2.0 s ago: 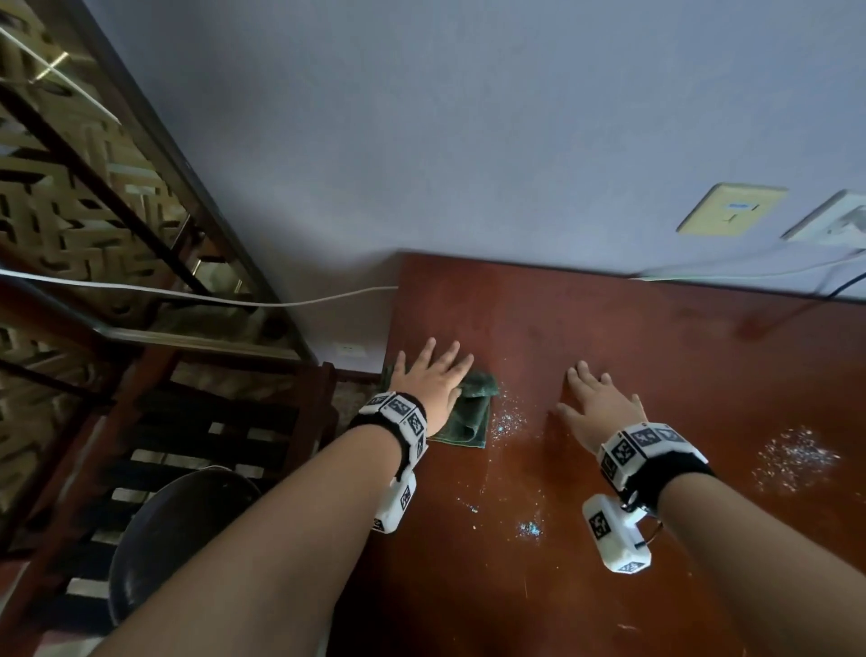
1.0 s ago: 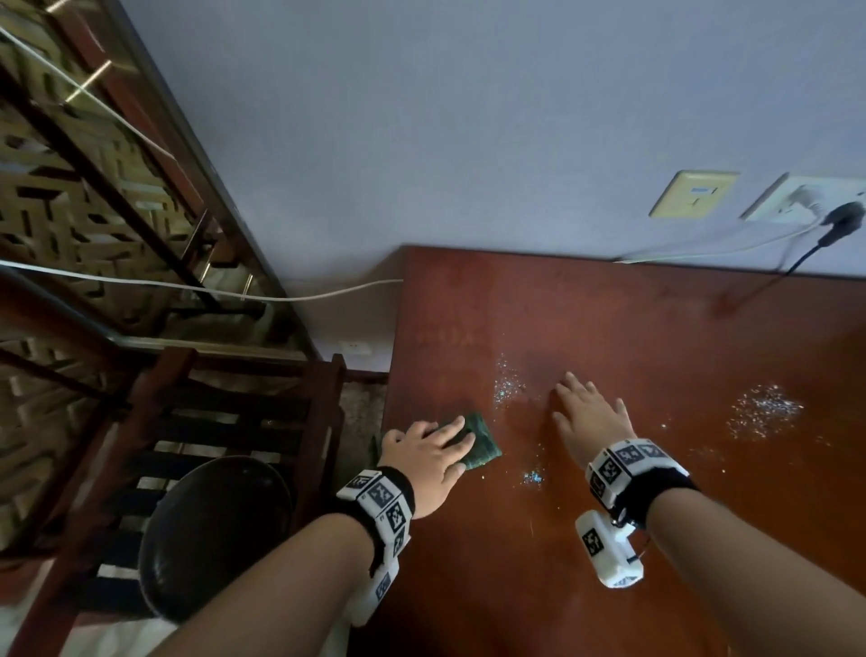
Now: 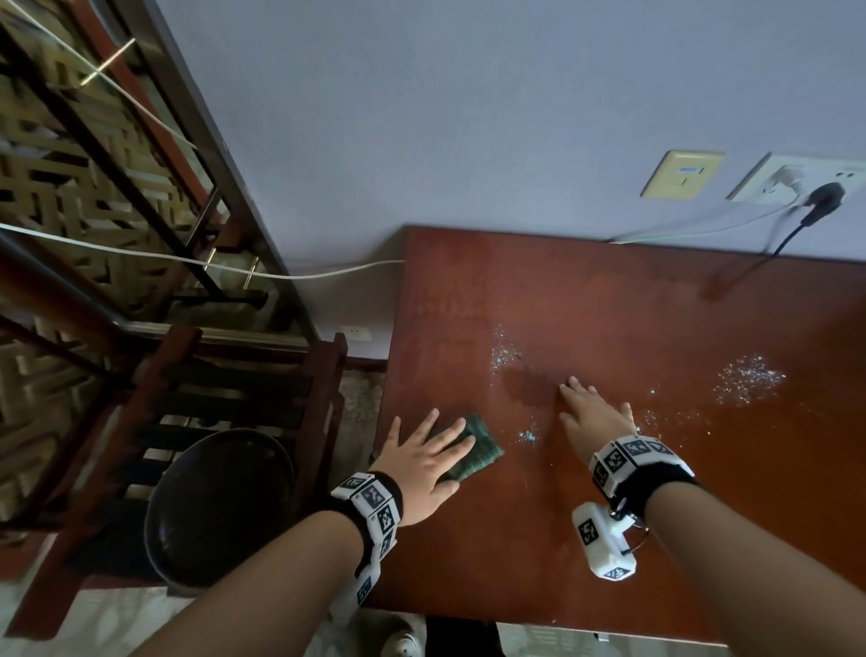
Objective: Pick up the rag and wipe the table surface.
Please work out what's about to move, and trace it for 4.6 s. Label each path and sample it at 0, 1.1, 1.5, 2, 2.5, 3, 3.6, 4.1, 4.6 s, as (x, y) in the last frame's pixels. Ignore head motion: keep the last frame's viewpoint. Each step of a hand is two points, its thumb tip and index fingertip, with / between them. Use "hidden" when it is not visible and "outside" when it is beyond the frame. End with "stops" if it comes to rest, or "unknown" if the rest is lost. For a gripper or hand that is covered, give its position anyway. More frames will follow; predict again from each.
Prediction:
dark green rag: (467, 451) (472, 462) (460, 471) (458, 403) (460, 532) (432, 414) (421, 497) (436, 541) (489, 511)
left hand: (458, 481)/(471, 436) (463, 485)/(480, 444) (431, 466)/(457, 451) (440, 431)/(459, 395) (408, 529)/(463, 521) (396, 448)/(427, 409) (407, 554)/(417, 490) (420, 541)/(445, 486) (491, 501)/(485, 458)
right hand: (565, 412)/(563, 380) (563, 461)/(569, 427) (559, 471)/(567, 427) (554, 470)/(566, 427) (551, 470)/(567, 426) (551, 473)/(567, 427) (547, 472)/(568, 428) (549, 473)/(569, 428) (507, 521)/(497, 461)

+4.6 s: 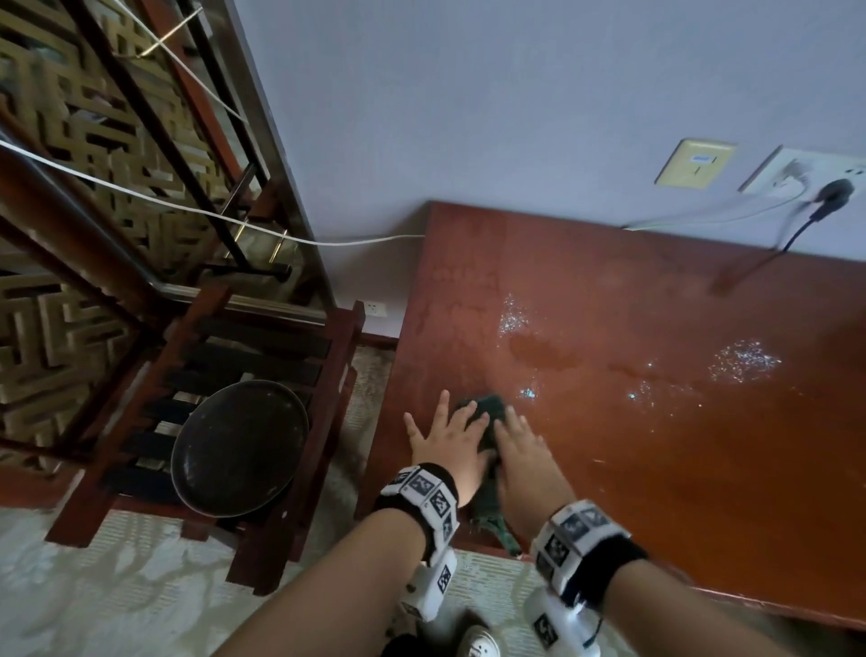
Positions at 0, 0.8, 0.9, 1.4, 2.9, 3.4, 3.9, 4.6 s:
dark green rag: (486, 454) (453, 326) (457, 305) (485, 233) (547, 230) (522, 243) (540, 242) (518, 249)
left hand: (489, 446)/(486, 411) (423, 360)/(436, 323) (430, 341)/(442, 306) (462, 269)/(471, 240) (473, 272)/(475, 250) (478, 282)/(476, 249) (473, 309)/(477, 254) (473, 310)/(476, 253)
right hand: (502, 460)/(497, 409) (441, 366)/(449, 329) (454, 342)/(457, 307) (483, 253)/(487, 235) (545, 240)/(546, 217) (516, 269)/(503, 243) (549, 247)/(529, 236) (511, 270)/(502, 242)

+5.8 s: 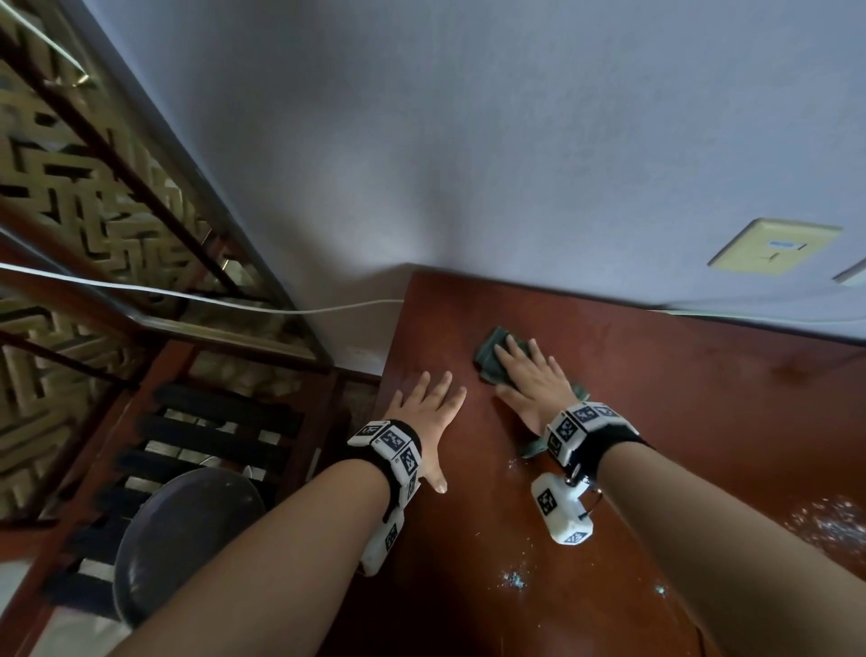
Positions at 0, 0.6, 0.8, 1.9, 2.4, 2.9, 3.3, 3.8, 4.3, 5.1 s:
dark green rag: (509, 363) (540, 312) (521, 345) (535, 425) (494, 475) (487, 569) (496, 502) (476, 656) (534, 516) outside
left hand: (441, 492)/(461, 385) (438, 488)/(456, 392) (438, 489)/(457, 393) (432, 584)/(453, 461) (436, 585)/(443, 458) (420, 634)/(437, 505) (421, 633)/(437, 509) outside/(427, 529) outside/(428, 531) outside/(426, 540)
right hand: (498, 384)/(497, 343) (563, 325)/(534, 295) (520, 374)/(502, 336) (561, 431)/(539, 394) (482, 509)/(464, 459) (508, 558)/(472, 539) (488, 533)/(482, 478) outside/(435, 636) (554, 521)/(535, 478) outside/(429, 650)

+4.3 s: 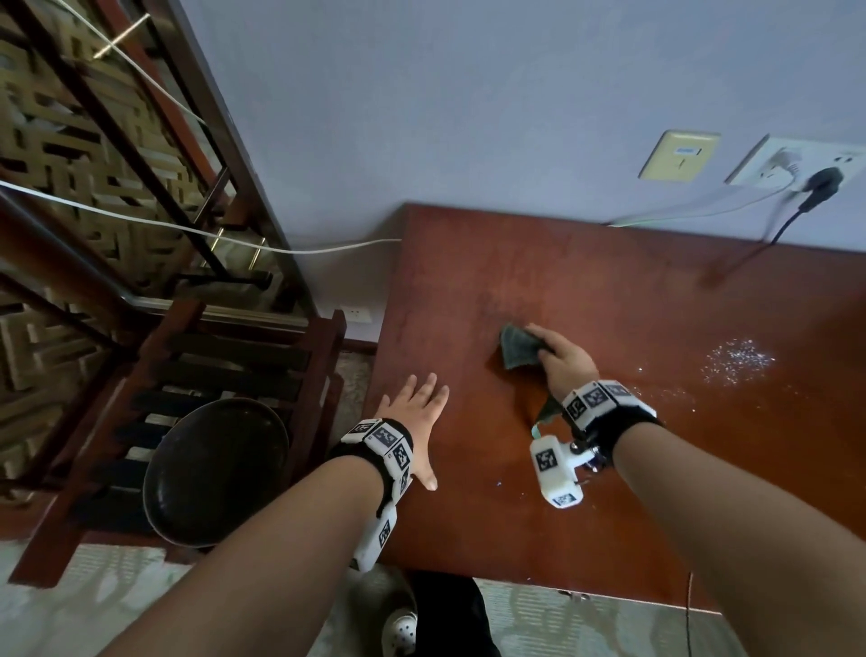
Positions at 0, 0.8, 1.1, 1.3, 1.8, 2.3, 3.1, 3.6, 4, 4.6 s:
dark green rag: (526, 354) (487, 456) (493, 457) (504, 397) (487, 422) (486, 505) (518, 572) (525, 445) (519, 424) (549, 325)
left hand: (429, 488)/(443, 385) (432, 488)/(442, 389) (433, 486)/(441, 393) (432, 487)/(441, 393) (434, 489)/(440, 397) (413, 505)/(442, 408) (425, 460)/(470, 402) (484, 437)/(507, 374) (532, 461)/(539, 413) (534, 352)/(552, 316)
right hand: (541, 353)/(525, 325) (482, 484)/(455, 451) (512, 450)/(485, 438) (523, 395)/(498, 376) (469, 457)/(461, 408) (508, 496)/(472, 486) (539, 593)/(494, 577) (526, 434)/(489, 416) (576, 432)/(545, 411) (564, 341)/(559, 326)

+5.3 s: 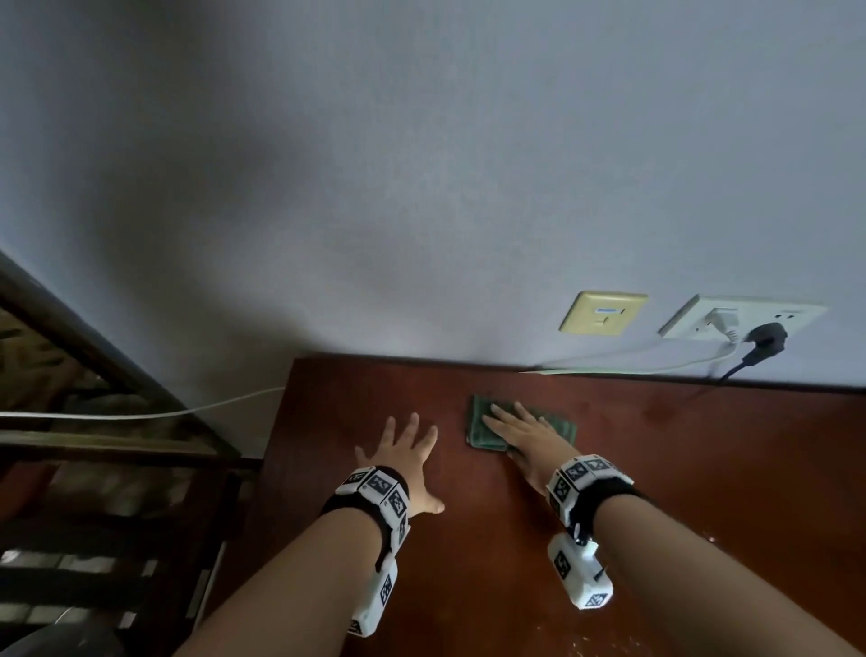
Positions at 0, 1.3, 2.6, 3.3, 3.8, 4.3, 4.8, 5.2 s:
dark green rag: (510, 425) (478, 401) (490, 457) (485, 591) (524, 452) (483, 597) (515, 646) (485, 542)
left hand: (439, 508)/(434, 427) (441, 512)/(435, 428) (413, 564)/(420, 445) outside/(417, 520) outside/(415, 521) outside/(408, 532) outside/(415, 599) outside/(415, 599)
right hand: (512, 447)/(484, 412) (462, 428)/(447, 391) (476, 499)/(455, 448) (521, 604)/(459, 585) (492, 502)/(507, 438) (478, 641)/(445, 586) (541, 635)/(496, 591) (461, 598)/(468, 521)

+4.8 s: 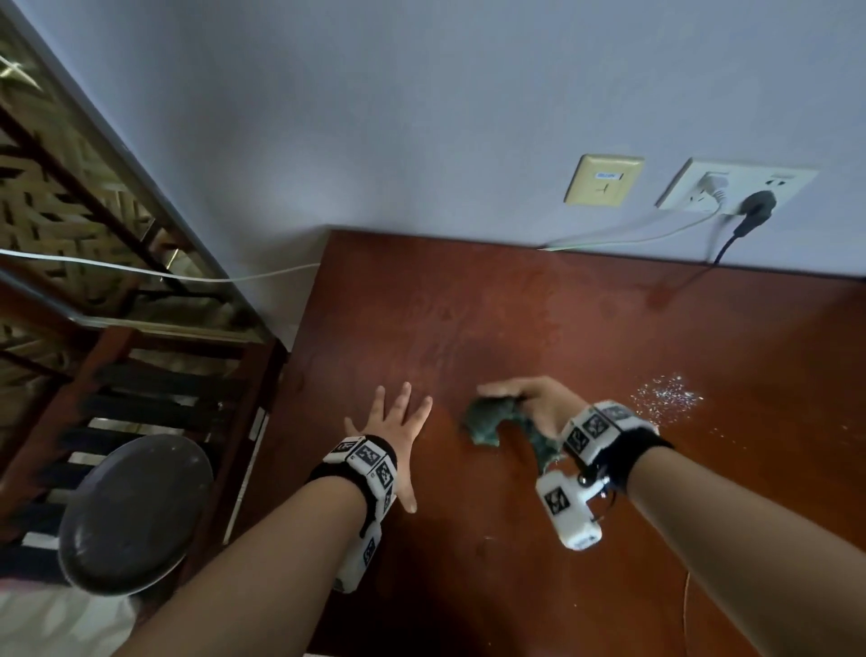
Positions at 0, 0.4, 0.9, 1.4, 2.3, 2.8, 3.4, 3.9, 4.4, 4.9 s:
dark green rag: (501, 420) (484, 363) (468, 464) (464, 560) (455, 553) (494, 589) (440, 611) (446, 611) (461, 418) (524, 311)
left hand: (410, 513)/(427, 398) (409, 515)/(427, 398) (410, 511)/(407, 405) (407, 541)/(412, 442) (382, 609)/(401, 471) (382, 606)/(398, 493) (361, 550)/(388, 498) (355, 549)/(391, 495) (404, 464)/(423, 407) (481, 370)/(482, 321)
right hand: (521, 411)/(489, 385) (463, 399)/(472, 350) (459, 506)/(443, 451) (481, 556)/(446, 545) (455, 589)/(421, 546) (516, 596)/(486, 576) (424, 648)/(416, 582) (483, 640)/(415, 602) (492, 456)/(446, 405) (538, 355)/(516, 299)

